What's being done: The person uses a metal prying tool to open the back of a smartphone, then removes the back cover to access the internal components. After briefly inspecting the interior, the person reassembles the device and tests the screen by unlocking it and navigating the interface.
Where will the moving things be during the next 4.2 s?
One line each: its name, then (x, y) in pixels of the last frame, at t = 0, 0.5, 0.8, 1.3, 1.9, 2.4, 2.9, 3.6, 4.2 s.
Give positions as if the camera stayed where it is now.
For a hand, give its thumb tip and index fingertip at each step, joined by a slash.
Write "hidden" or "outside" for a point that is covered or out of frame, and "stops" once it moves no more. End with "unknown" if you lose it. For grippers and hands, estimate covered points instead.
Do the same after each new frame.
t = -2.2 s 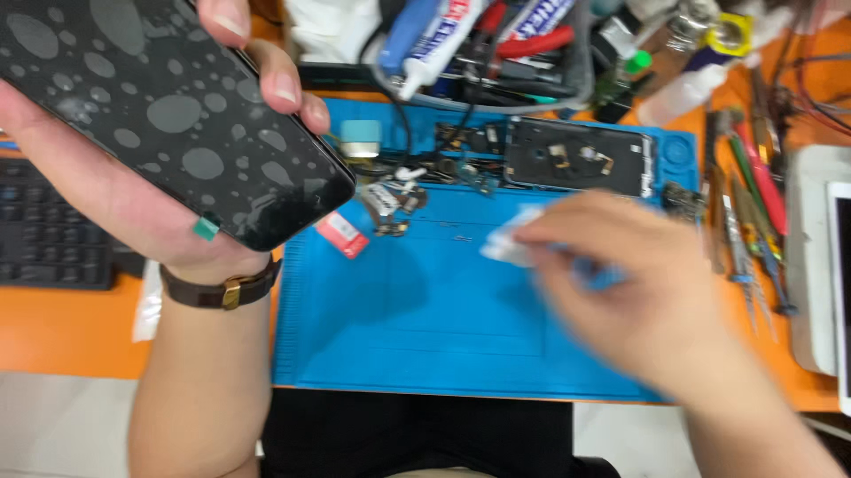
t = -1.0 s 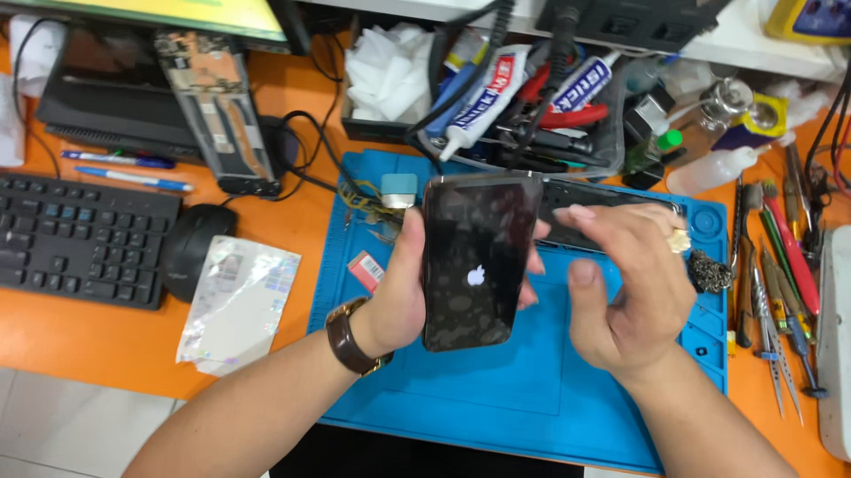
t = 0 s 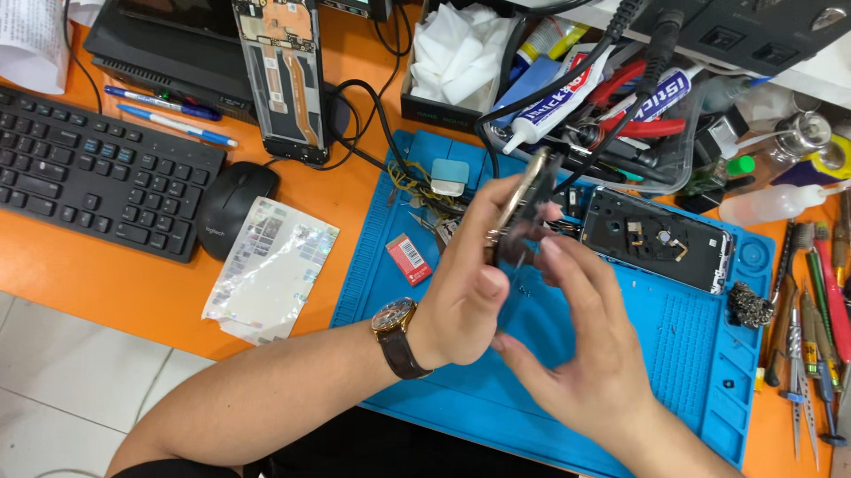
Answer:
black iPhone: (523, 212) (546, 240) (539, 237) (547, 241) (557, 250) (551, 251) (555, 252) (553, 248) (545, 260)
left hand: (491, 283)/(539, 188) (534, 270)/(571, 211) (476, 180)/(566, 177) (467, 176)/(548, 172) (468, 177)/(552, 185) (471, 175)/(552, 182) (474, 204)/(545, 197) (466, 188)/(536, 177) (452, 208)/(531, 193)
right hand: (497, 341)/(547, 251) (518, 348)/(564, 244) (580, 357)/(608, 243) (625, 366)/(624, 242) (648, 372)/(628, 260) (662, 346)/(622, 246) (662, 349)/(630, 248) (649, 337)/(604, 253) (613, 377)/(600, 277)

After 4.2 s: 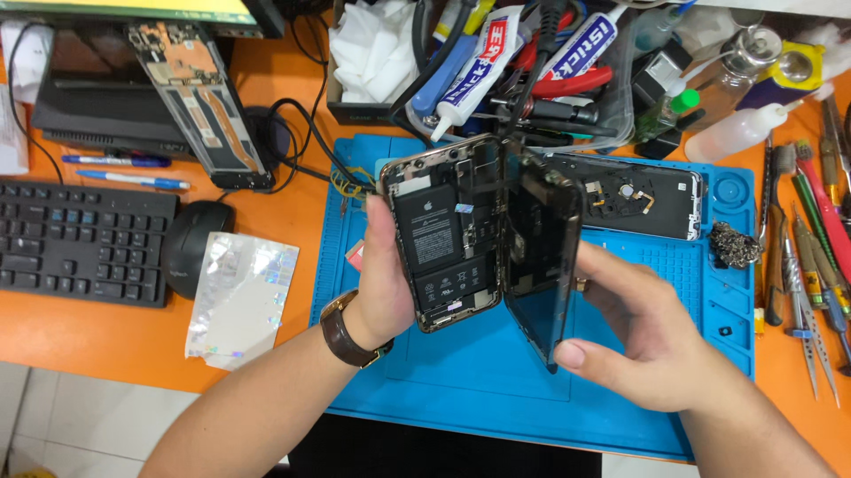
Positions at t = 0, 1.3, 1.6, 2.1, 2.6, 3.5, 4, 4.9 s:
black iPhone: (479, 242) (470, 247) (471, 244) (477, 270) (498, 271) (500, 270) (498, 272) (413, 211)
left hand: (374, 208)/(461, 176) (430, 274)/(516, 218) (409, 210)/(520, 192) (437, 207)/(525, 235) (434, 210)/(562, 233) (442, 211)/(568, 233) (441, 214)/(565, 234) (317, 177)/(491, 168)
right hand: (560, 348)/(541, 248) (468, 345)/(492, 245) (576, 333)/(583, 226) (565, 278)/(548, 255) (560, 272)/(555, 257) (564, 269)/(558, 266) (564, 272)/(557, 264) (698, 196)/(684, 193)

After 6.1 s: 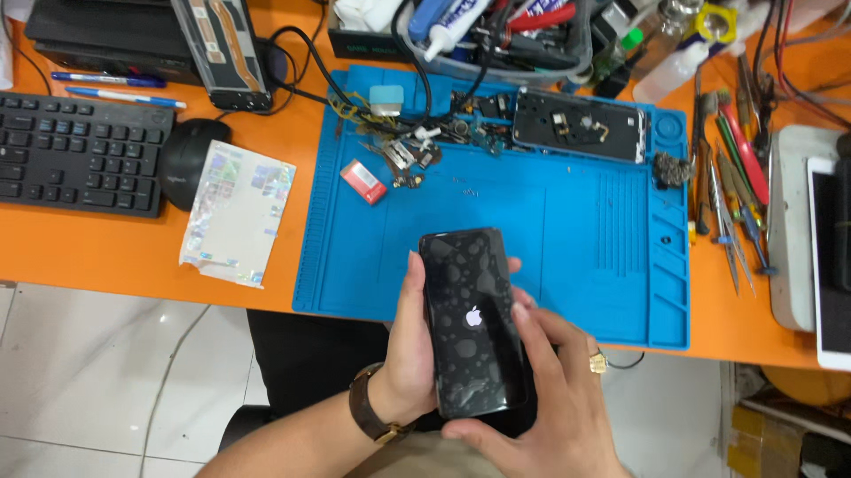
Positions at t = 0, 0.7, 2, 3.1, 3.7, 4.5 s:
black iPhone: (472, 321) (496, 286) (491, 268) stops
left hand: (414, 258)/(517, 268) (449, 229)/(539, 252) (434, 343)/(461, 363) (369, 358)/(365, 336) (285, 279)/(283, 259) (282, 289)/(285, 271)
right hand: (450, 431)/(522, 310) (495, 368)/(539, 317) (475, 342)/(502, 312) (530, 336)/(532, 305) (490, 369)/(544, 325) (485, 387)/(501, 334)

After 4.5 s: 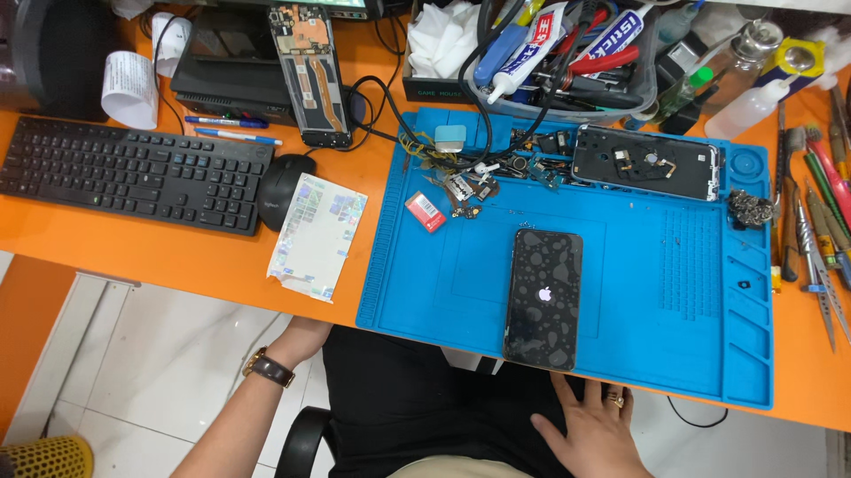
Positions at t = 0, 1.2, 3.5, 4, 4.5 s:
left hand: (344, 301)/(348, 285) (281, 262)/(274, 262) unknown
right hand: (534, 420)/(553, 367) (538, 409)/(556, 375) (549, 415)/(557, 366) (543, 409)/(552, 366) (572, 422)/(546, 380)

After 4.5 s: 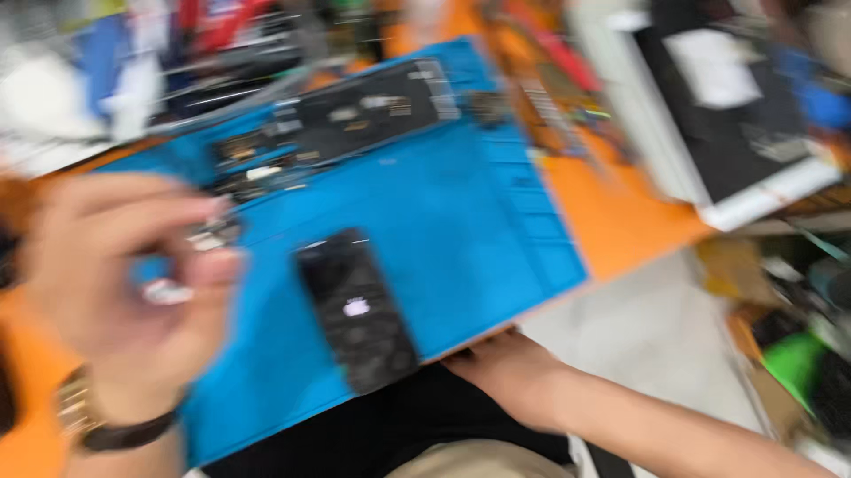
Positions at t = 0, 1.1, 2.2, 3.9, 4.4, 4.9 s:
left hand: (220, 254)/(208, 218) outside/(137, 189) (30, 220)/(169, 204) unknown
right hand: (463, 396)/(429, 364) (272, 259)/(286, 249) (282, 242)/(308, 240) (390, 67)/(389, 59) (370, 126)/(366, 111) (359, 136)/(345, 123)

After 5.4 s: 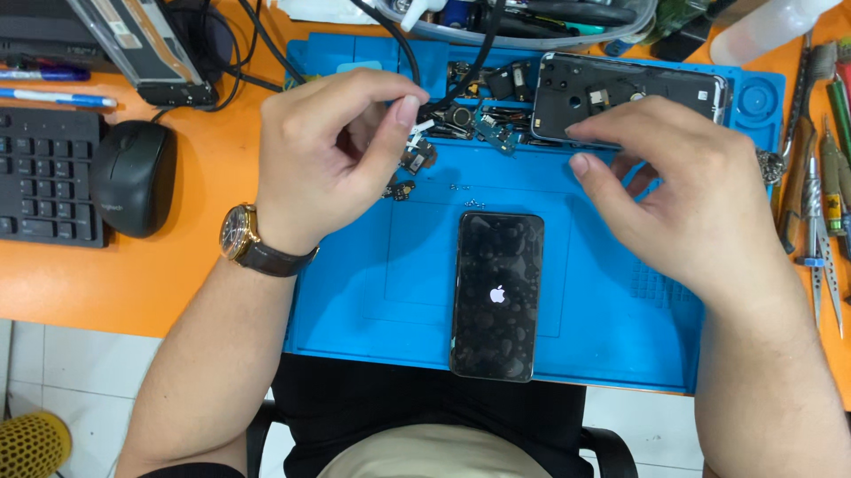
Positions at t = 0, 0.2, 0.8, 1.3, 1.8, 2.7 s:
left hand: (412, 111)/(424, 107) (410, 108)/(419, 105) (473, 177)/(450, 149) (470, 196)/(460, 151) (459, 146)/(440, 122) (454, 141)/(443, 132)
right hand: (583, 162)/(573, 142) (559, 178)/(549, 155) (535, 194)/(503, 179) (542, 198)/(485, 207) (668, 188)/(593, 187) (560, 333)/(543, 310)

